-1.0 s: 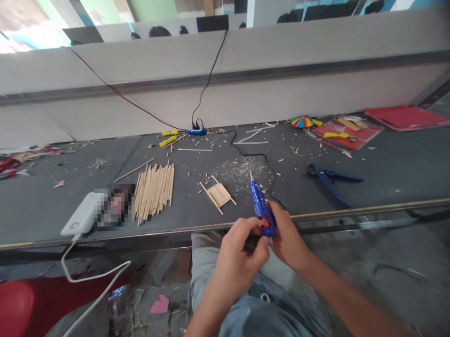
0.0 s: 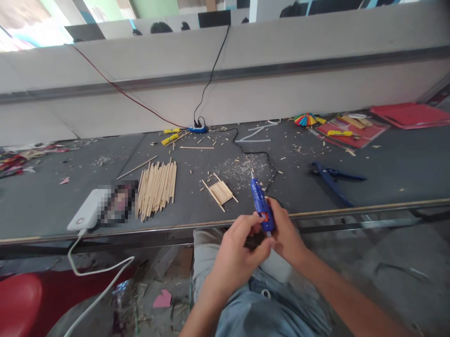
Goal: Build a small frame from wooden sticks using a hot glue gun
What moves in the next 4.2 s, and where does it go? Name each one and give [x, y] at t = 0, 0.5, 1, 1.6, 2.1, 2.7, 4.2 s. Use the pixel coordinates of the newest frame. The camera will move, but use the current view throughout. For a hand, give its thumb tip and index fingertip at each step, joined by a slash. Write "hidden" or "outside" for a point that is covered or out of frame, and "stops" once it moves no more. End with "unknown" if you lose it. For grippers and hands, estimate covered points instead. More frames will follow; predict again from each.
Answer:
blue hot glue gun: [262, 205] [259, 205] [275, 202] [279, 195] [280, 192] [278, 193] [275, 196]
small wooden stick frame: [220, 192] [220, 192] [221, 193] [231, 189] [239, 195] [236, 196] [224, 188]
left hand: [267, 240]/[265, 225] [261, 233]/[262, 227] [212, 201]/[219, 191] [227, 196]/[232, 194] [237, 204]/[242, 201] [243, 214]/[239, 210] [219, 190]/[224, 186]
right hand: [263, 226]/[260, 204] [259, 222]/[256, 204] [266, 211]/[266, 204] [264, 204]/[267, 200] [260, 200]/[266, 194] [257, 201]/[262, 197] [262, 204]/[262, 205]

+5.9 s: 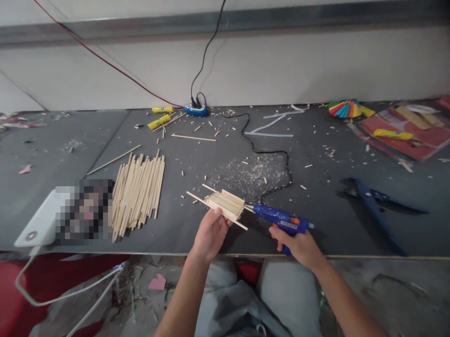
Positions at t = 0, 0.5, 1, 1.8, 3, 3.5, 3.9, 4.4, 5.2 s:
blue hot glue gun: [283, 220] [283, 220] [283, 220] [283, 220] [286, 217] [289, 216] [285, 208] [289, 203] [289, 203]
small wooden stick frame: [225, 205] [225, 204] [226, 204] [225, 205] [227, 205] [228, 206] [207, 215] [163, 215] [158, 221]
left hand: [220, 208]/[227, 197] [221, 208]/[228, 201] [220, 207]/[228, 199] [220, 207]/[228, 199] [221, 208]/[230, 202] [221, 208]/[230, 202] [196, 217]/[210, 204] [148, 219]/[164, 201] [143, 224]/[160, 206]
right hand: [270, 228]/[273, 233] [270, 228]/[275, 234] [270, 228]/[275, 235] [270, 228]/[275, 235] [271, 227]/[277, 235] [273, 224]/[278, 232] [279, 216]/[280, 231] [311, 192]/[309, 193] [193, 205]/[193, 204]

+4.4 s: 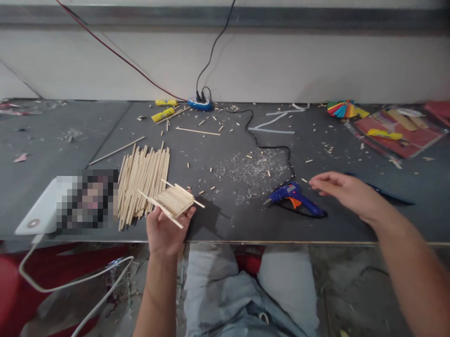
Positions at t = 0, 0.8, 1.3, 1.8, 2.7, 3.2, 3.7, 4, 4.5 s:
small wooden stick frame: [174, 201] [168, 207] [170, 206] [182, 211] [212, 223] [213, 224] stops
tiny cut piece of wooden stick: [201, 192] hidden hidden [225, 202] [238, 221] [238, 221] stops
left hand: [160, 203]/[173, 188] [154, 209]/[170, 193] [157, 208]/[173, 193] [171, 214]/[190, 201] [210, 235]/[214, 212] [213, 235]/[214, 213] [215, 235]/[215, 212] [214, 235]/[215, 213] [218, 236]/[215, 214]
right hand: [313, 181]/[310, 183] [199, 195]/[199, 194] [202, 192]/[200, 195] [225, 203]/[225, 202] [240, 221]/[239, 220] [240, 221]/[238, 219] [241, 221]/[241, 217] [242, 219]/[241, 220] [245, 220]/[244, 220]

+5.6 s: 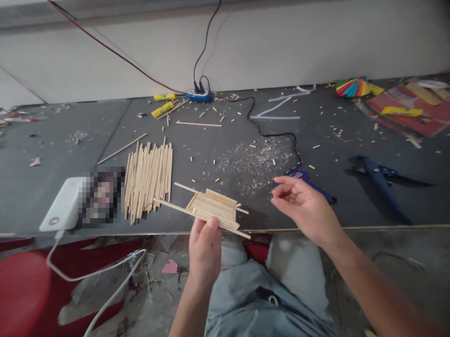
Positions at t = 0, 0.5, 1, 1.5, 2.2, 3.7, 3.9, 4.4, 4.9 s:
small wooden stick frame: [213, 209] [205, 206] [204, 210] [211, 219] [219, 219] [225, 218] [225, 221] [227, 224] [229, 224]
tiny cut piece of wooden stick: [238, 205] [231, 201] [231, 204] [245, 213] [250, 212] [251, 206] stops
left hand: [212, 217]/[213, 200] [203, 213]/[201, 195] [201, 217]/[205, 200] [202, 226]/[211, 203] [214, 231]/[221, 207] [223, 228]/[218, 204] [224, 232]/[217, 206] [230, 235]/[221, 212] [236, 235]/[228, 212]
right hand: [273, 198]/[274, 182] [271, 207]/[271, 188] [267, 214]/[268, 196] [255, 212]/[251, 208] [253, 211]/[250, 215] [259, 209]/[252, 205] [257, 208]/[253, 210] [254, 207]/[250, 208] [253, 206]/[250, 210]

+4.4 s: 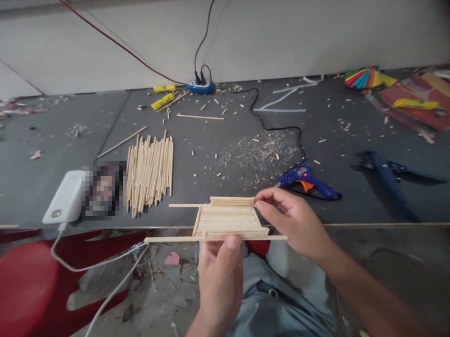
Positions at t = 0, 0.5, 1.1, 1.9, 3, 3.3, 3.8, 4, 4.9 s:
small wooden stick frame: [229, 219] [231, 219] [233, 219] [234, 222] [238, 222] stops
tiny cut piece of wooden stick: [253, 201] [254, 201] [256, 201] [259, 205] [263, 204] stops
left hand: [233, 231]/[223, 207] [239, 230]/[231, 207] [240, 232]/[226, 207] [242, 235]/[233, 213] [245, 238]/[238, 212] [245, 238]/[233, 207] [245, 238]/[238, 215] [243, 236]/[239, 215] [241, 232]/[243, 214]
right hand: [258, 202]/[253, 203] [256, 201]/[253, 205] [259, 203]/[256, 201] [262, 205]/[257, 205] [266, 205]/[263, 208] [266, 204]/[263, 208] [268, 203]/[265, 207] stops

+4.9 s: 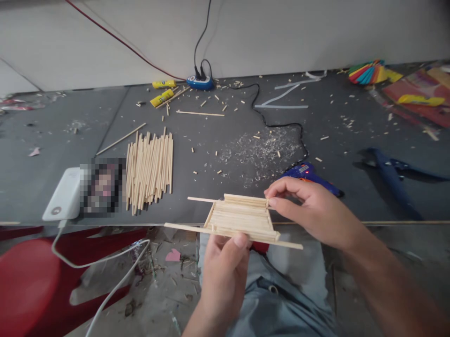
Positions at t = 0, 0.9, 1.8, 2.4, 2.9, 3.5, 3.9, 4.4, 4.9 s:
small wooden stick frame: [241, 217] [239, 223] [241, 225] [256, 263] [265, 289] [274, 269] [268, 280] [264, 283] [266, 271]
tiny cut piece of wooden stick: [267, 200] [267, 202] [273, 219] [298, 255] [311, 284] [318, 263] [310, 265] [304, 267] [303, 257]
left hand: [242, 230]/[244, 211] [244, 242]/[237, 207] [223, 228]/[241, 213] [230, 274]/[251, 234] [242, 307]/[258, 242] [263, 297]/[264, 230] [270, 324]/[257, 237] [271, 325]/[259, 244] [279, 313]/[261, 241]
right hand: [272, 200]/[267, 202] [271, 205]/[268, 208] [300, 195]/[290, 206] [348, 241]/[345, 230] [363, 257]/[344, 230] [336, 243]/[333, 238] [332, 243]/[337, 239] [332, 253]/[338, 247] [328, 252]/[329, 245]

